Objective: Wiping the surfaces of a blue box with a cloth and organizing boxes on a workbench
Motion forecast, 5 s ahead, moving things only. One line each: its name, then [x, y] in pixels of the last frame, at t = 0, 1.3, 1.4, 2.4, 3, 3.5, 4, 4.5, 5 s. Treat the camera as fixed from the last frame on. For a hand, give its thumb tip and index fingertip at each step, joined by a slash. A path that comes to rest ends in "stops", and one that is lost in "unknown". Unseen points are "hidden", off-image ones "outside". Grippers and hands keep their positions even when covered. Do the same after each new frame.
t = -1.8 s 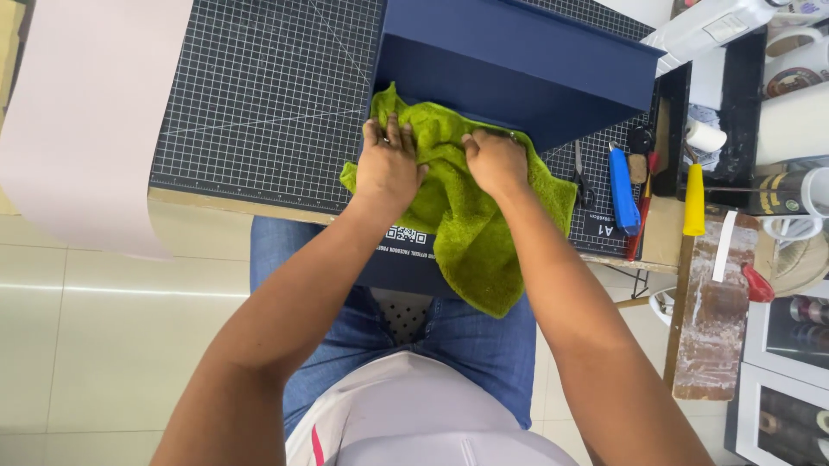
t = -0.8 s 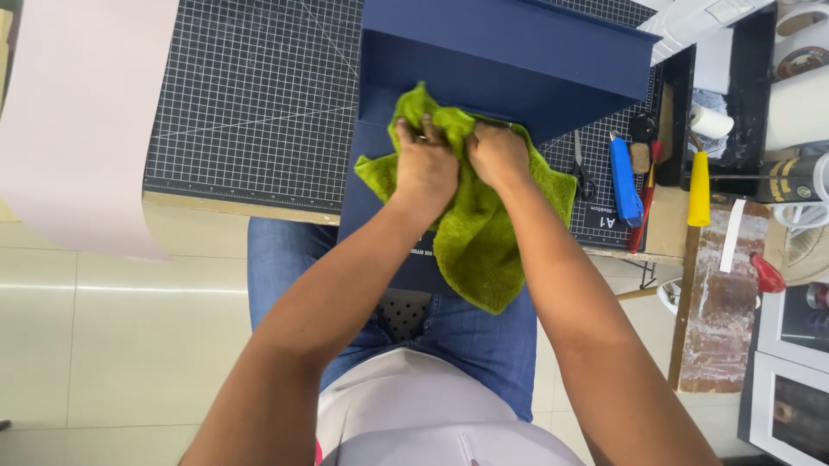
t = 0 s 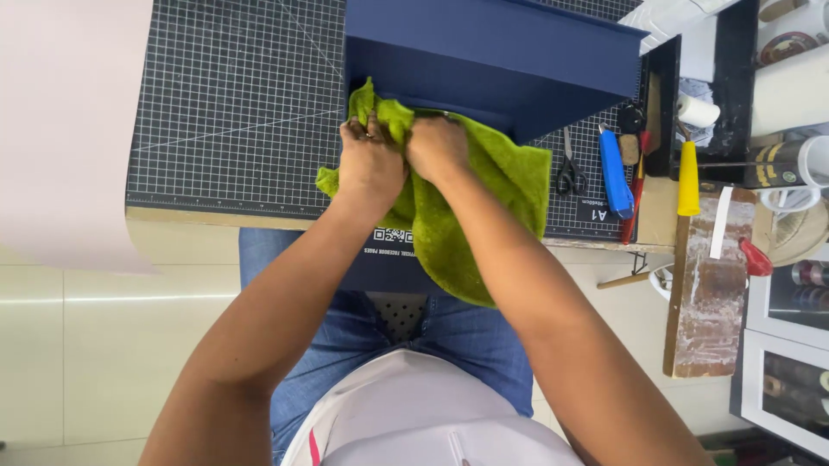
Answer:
green cloth: [447, 197] [452, 198] [451, 198] [459, 197] [453, 192] [446, 196] [466, 203] [449, 196] [436, 198]
left hand: [407, 161]/[380, 128] [417, 164]/[385, 127] [419, 166]/[384, 127] [448, 154]/[419, 122] [419, 147]/[387, 107] [403, 146]/[384, 105] [453, 174]/[434, 130] [417, 176]/[384, 127] [363, 208]/[357, 172]
right hand: [414, 134]/[417, 144] [445, 133]/[453, 143] [436, 133]/[442, 143] [457, 126]/[461, 132] [453, 119]/[461, 130] [419, 128]/[423, 134] [461, 137]/[465, 148] [448, 141]/[457, 146] [422, 138]/[421, 142]

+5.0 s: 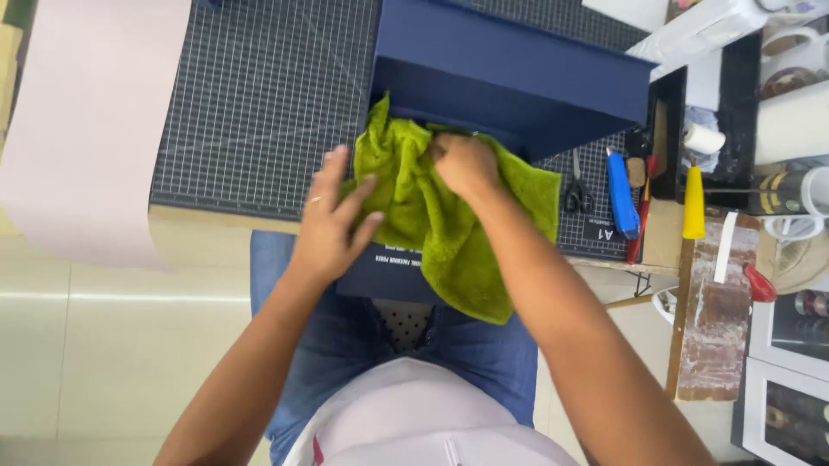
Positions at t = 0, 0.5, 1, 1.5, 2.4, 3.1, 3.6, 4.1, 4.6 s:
green cloth: [448, 207] [436, 204] [430, 204] [435, 204] [419, 208] [433, 197] [431, 191] [432, 198] [428, 203]
left hand: [379, 215]/[376, 179] [313, 337]/[318, 297] [306, 338]/[313, 300] [313, 335]/[320, 295] [311, 333]/[316, 296] unknown
right hand: [437, 149]/[436, 153] [423, 148]/[424, 161] [418, 136]/[425, 155] [440, 149]/[447, 156] [414, 142]/[418, 148] [459, 139]/[469, 162] [461, 133]/[468, 156] [455, 135]/[470, 160] [429, 136]/[431, 143]

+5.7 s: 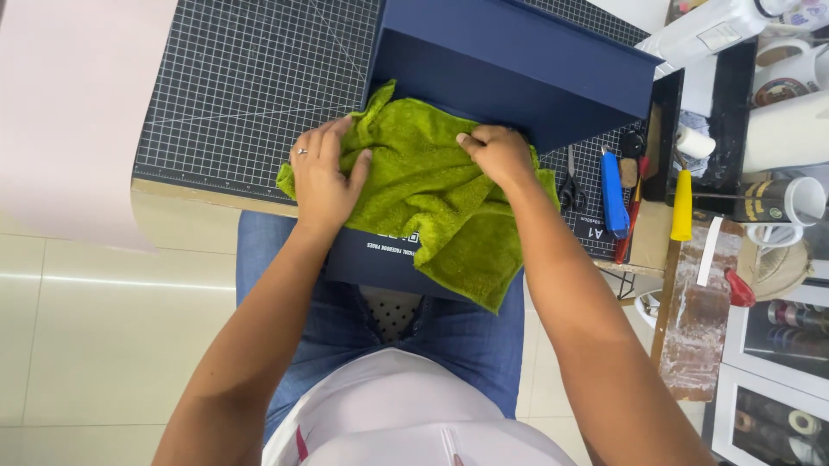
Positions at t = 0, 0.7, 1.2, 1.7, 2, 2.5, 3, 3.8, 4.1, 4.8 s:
green cloth: [425, 192] [438, 208] [427, 203] [429, 205] [426, 202] [426, 203] [425, 201] [424, 202] [432, 203] [446, 210]
left hand: [368, 152]/[351, 124] [419, 190]/[424, 170] [399, 194]/[397, 176] [396, 196]/[391, 180] [396, 194]/[390, 175] [395, 191]/[390, 172] [396, 191]/[392, 172] [398, 191]/[395, 170] [396, 191]/[394, 170] [409, 192]/[409, 173]
right hand: [461, 140]/[467, 153] [414, 125]/[405, 123] [391, 117]/[380, 116] [385, 114]/[381, 116] [386, 105]/[387, 110] [396, 107]/[383, 109] [384, 105]/[384, 103] [399, 114]/[381, 110] [400, 126]/[400, 128] [453, 133]/[468, 156]

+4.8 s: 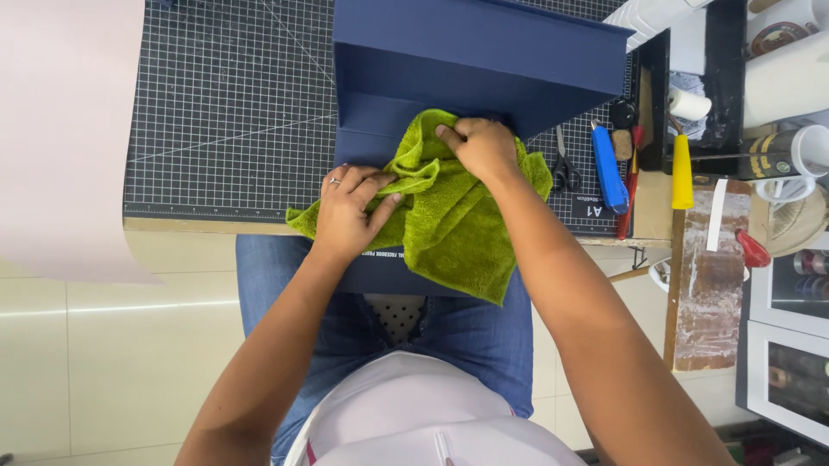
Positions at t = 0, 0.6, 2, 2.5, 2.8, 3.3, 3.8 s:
green cloth: [438, 210] [437, 206] [429, 196] stops
left hand: [397, 197]/[395, 178] [399, 194]/[388, 177] [330, 163]/[324, 146] [429, 182]/[397, 141] [424, 169]/[396, 140] [415, 169]/[392, 134] [412, 170]/[392, 132]
right hand: [436, 130]/[455, 151] [425, 133]/[430, 137] [436, 131]/[450, 140] [440, 144]/[455, 142] [450, 159]/[472, 145] [442, 143]/[465, 137] [448, 152]/[469, 146]

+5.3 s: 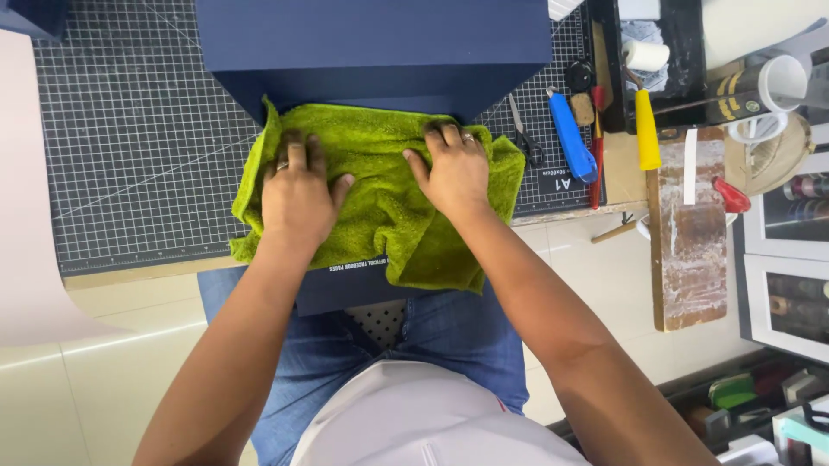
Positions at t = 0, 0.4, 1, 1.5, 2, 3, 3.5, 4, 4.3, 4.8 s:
left hand: [351, 181]/[312, 143] [343, 179]/[311, 140] [341, 176]/[315, 137] [321, 167]/[313, 146] [331, 158]/[328, 154] [338, 164]/[320, 135] [339, 165]/[322, 135] [353, 178]/[310, 118] [355, 174]/[312, 119] [365, 189]/[334, 148]

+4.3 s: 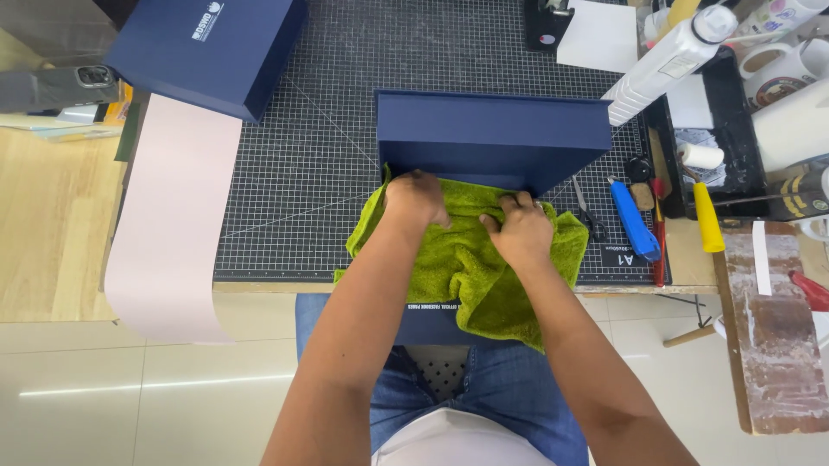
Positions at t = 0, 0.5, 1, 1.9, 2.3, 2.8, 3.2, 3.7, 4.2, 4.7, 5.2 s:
left hand: [445, 225]/[416, 184] [451, 239]/[428, 207] [450, 238]/[426, 203] [447, 240]/[424, 205] [444, 239]/[423, 205] [445, 234]/[420, 194] [444, 237]/[420, 194] [441, 242]/[418, 196] [420, 242]/[408, 234] [421, 231]/[413, 231] [464, 229]/[433, 200]
right hand: [484, 221]/[503, 205] [484, 220]/[502, 205] [483, 222]/[501, 205] [485, 222]/[501, 204] [484, 221]/[501, 204] [485, 220]/[501, 204] [484, 221]/[502, 204] [485, 221]/[502, 204] [482, 221]/[501, 204] [454, 223]/[447, 210] [493, 220]/[497, 208]

